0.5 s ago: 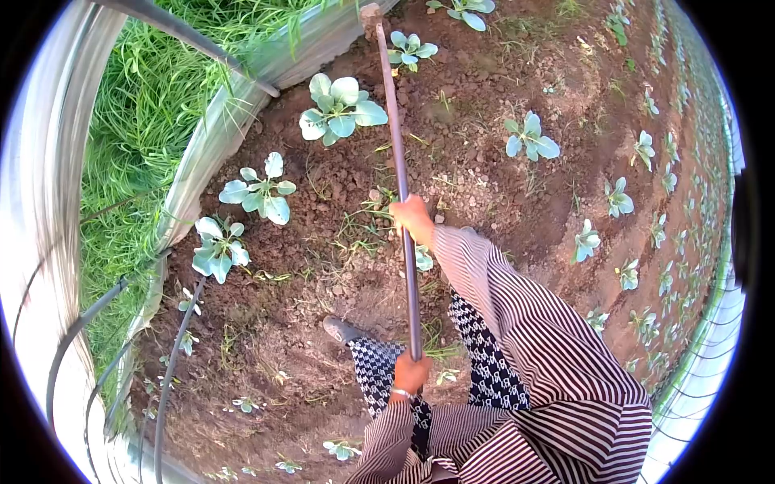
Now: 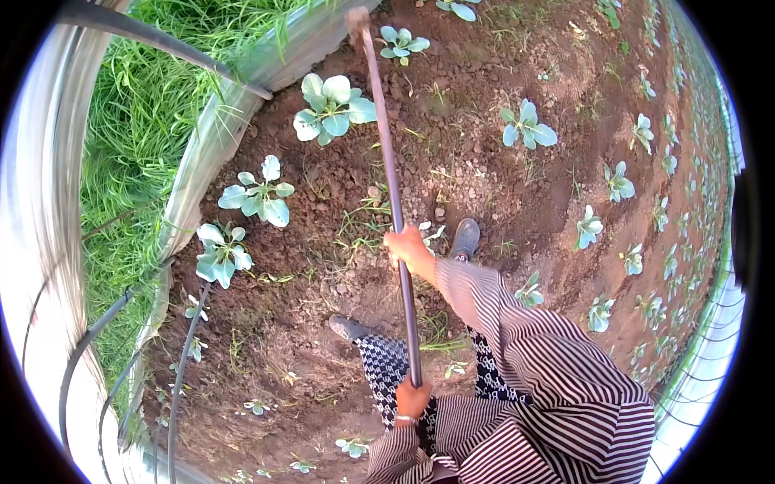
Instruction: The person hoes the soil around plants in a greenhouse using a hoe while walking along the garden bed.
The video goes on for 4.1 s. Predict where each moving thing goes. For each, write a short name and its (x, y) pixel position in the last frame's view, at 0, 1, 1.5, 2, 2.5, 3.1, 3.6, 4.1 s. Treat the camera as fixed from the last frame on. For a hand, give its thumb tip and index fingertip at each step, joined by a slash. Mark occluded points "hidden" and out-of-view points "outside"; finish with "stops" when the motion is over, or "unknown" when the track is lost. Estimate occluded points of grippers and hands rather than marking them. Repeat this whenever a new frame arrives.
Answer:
long-handled hoe: (392, 191) (469, 215) (507, 171) (548, 125) (551, 88) (561, 134) (534, 96) (525, 73)
left hand: (428, 384)/(424, 384) (397, 413)/(389, 410) (450, 387)/(440, 384) (585, 271)/(576, 268) (641, 230)/(630, 225) (630, 305)/(621, 310) (617, 227)/(605, 231) (601, 222)/(592, 226)
right hand: (388, 239)/(392, 242) (433, 287)/(442, 292) (492, 210)/(500, 220) (516, 133)/(518, 141) (535, 102)/(537, 111) (567, 157)/(572, 160) (531, 113)/(536, 116) (526, 91)/(531, 95)

